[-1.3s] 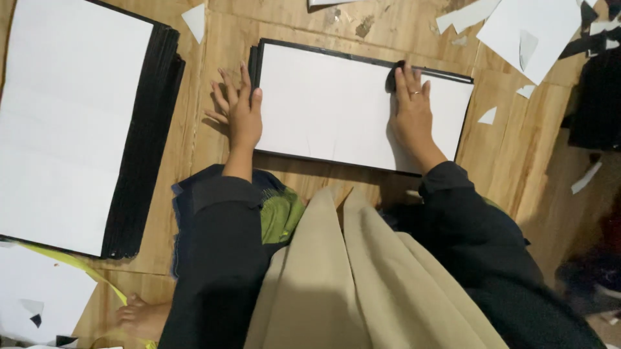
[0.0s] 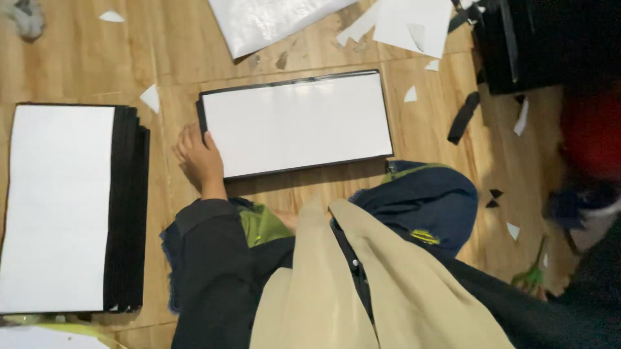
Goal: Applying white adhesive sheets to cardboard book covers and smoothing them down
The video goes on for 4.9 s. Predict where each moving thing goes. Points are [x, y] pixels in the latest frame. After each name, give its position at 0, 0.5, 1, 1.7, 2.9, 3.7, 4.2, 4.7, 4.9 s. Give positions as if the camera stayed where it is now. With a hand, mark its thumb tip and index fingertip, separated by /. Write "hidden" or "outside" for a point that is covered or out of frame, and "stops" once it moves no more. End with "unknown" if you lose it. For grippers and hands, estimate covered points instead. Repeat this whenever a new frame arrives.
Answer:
glossy white adhesive sheet: [277, 19] [277, 19] [277, 19] [277, 19] outside [277, 41] [240, 90] [285, 105] [287, 121]
left hand: [208, 133]/[196, 125] [160, 152]/[192, 132] [219, 155]/[205, 158] [248, 71]/[246, 58] outside [15, 59]/[20, 43] outside [180, 104]/[159, 107] [204, 129]/[200, 121]

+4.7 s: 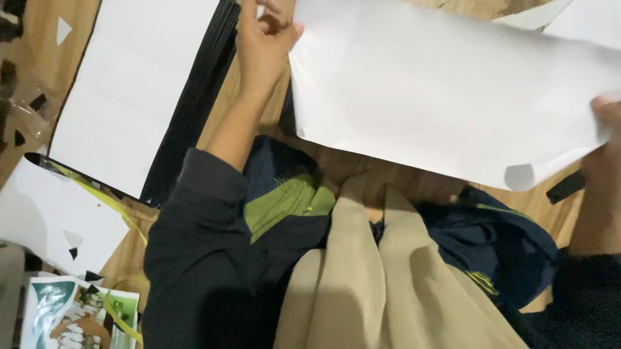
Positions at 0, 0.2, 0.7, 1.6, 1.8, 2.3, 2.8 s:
glossy white adhesive sheet: [446, 92] [416, 112] [415, 102] [411, 100] [407, 101] [395, 98] [395, 99]
left hand: [300, 26]/[279, 19] [300, 62]/[302, 52] [300, 59]/[314, 46] [291, 66]/[313, 35] [288, 67]/[314, 36] [286, 62]/[311, 38] [298, 57]/[310, 30]
right hand: [575, 114]/[594, 100] [528, 125]/[536, 126] [517, 109]/[519, 100] [511, 109]/[513, 100] [509, 109]/[512, 98] [506, 104]/[511, 89] [507, 102]/[508, 88]

